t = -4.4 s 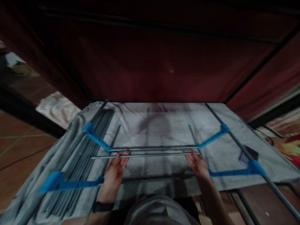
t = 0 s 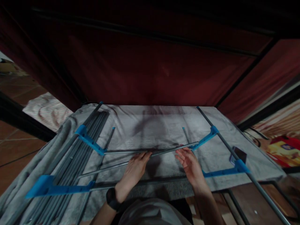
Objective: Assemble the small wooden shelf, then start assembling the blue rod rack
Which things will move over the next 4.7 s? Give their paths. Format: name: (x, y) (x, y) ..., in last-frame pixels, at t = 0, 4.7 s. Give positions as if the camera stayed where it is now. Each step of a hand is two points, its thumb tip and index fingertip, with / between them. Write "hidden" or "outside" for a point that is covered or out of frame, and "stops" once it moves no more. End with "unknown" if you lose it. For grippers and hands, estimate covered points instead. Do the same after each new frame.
left hand: (145, 160)/(152, 154) (111, 161)/(109, 160)

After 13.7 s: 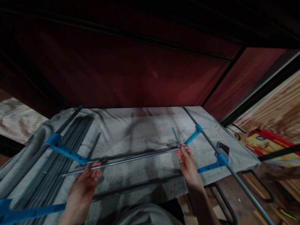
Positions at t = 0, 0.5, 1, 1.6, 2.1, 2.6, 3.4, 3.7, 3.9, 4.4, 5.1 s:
gray metal rod: (134, 159) (135, 159) (136, 160) (142, 162) (147, 162) (133, 163) (140, 145) (139, 159) (138, 162) (138, 160) (136, 160)
left hand: (94, 169)/(91, 167) (98, 168)/(99, 165) (105, 169)/(105, 166) (115, 167)/(113, 168) (101, 168)/(100, 172) (109, 162)/(111, 160) (138, 152)/(141, 143) (138, 166)/(140, 157) (138, 169)/(139, 160) (126, 169)/(126, 162) (108, 169)/(110, 165)
right hand: (183, 148)/(185, 148) (181, 148)/(182, 147) (181, 148)/(182, 151) (177, 153)/(178, 153) unknown

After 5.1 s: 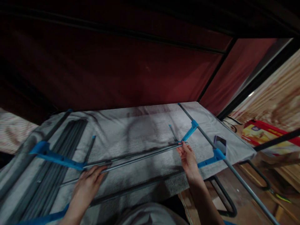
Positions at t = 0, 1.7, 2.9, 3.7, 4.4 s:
left hand: (106, 173)/(107, 168) (75, 174)/(75, 170) (88, 179)/(82, 173) (90, 174)/(85, 172) (83, 169)/(85, 166)

